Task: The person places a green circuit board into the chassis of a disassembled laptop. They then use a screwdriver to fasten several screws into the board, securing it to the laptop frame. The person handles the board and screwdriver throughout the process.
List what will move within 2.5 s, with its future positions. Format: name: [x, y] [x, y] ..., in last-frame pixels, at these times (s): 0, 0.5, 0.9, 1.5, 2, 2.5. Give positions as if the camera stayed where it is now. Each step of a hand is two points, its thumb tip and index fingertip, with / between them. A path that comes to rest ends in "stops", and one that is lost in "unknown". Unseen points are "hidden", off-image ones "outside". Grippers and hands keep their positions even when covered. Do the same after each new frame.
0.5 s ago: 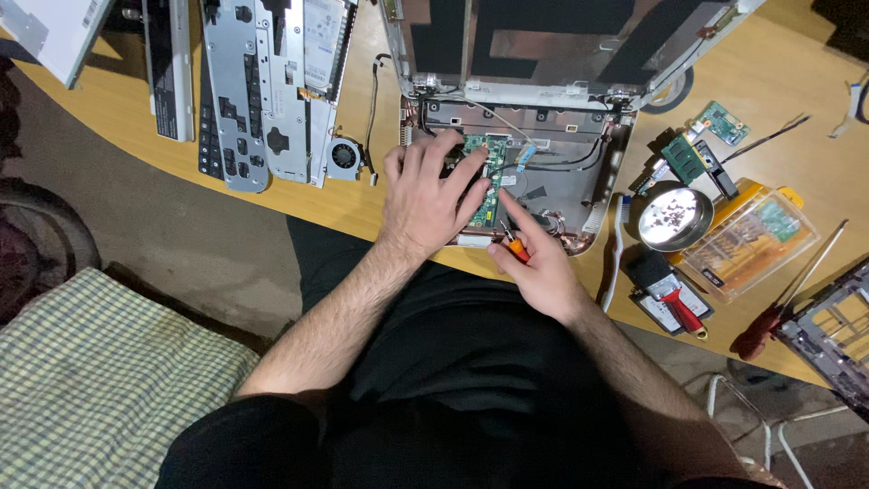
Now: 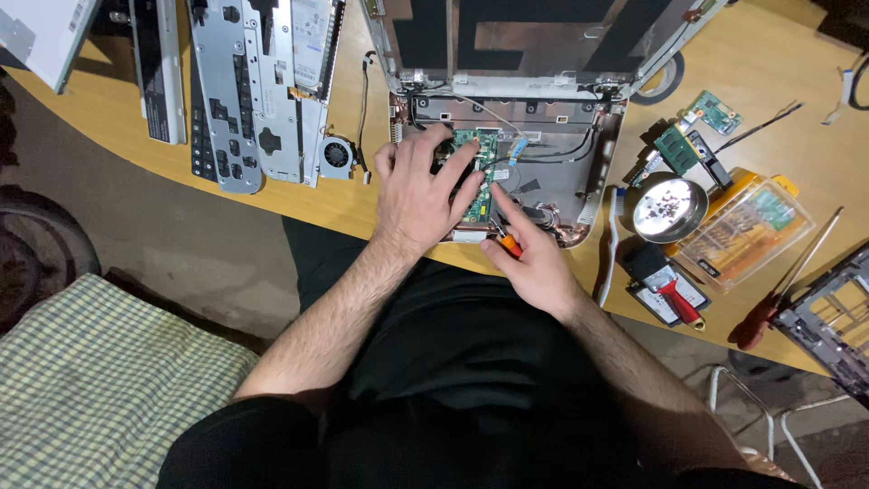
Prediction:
small orange-handled screwdriver: [508, 243] [507, 244] [512, 245] [496, 292] [489, 290] [496, 270]
left hand: [479, 171]/[474, 143] [485, 180]/[475, 146] [480, 194]/[464, 162] [469, 278]/[460, 278] [430, 233]/[439, 236] outside
right hand: [486, 242]/[493, 180] [486, 249]/[494, 187] [486, 250]/[496, 206] [481, 290]/[477, 278] [483, 290]/[479, 297] [482, 273]/[487, 282]

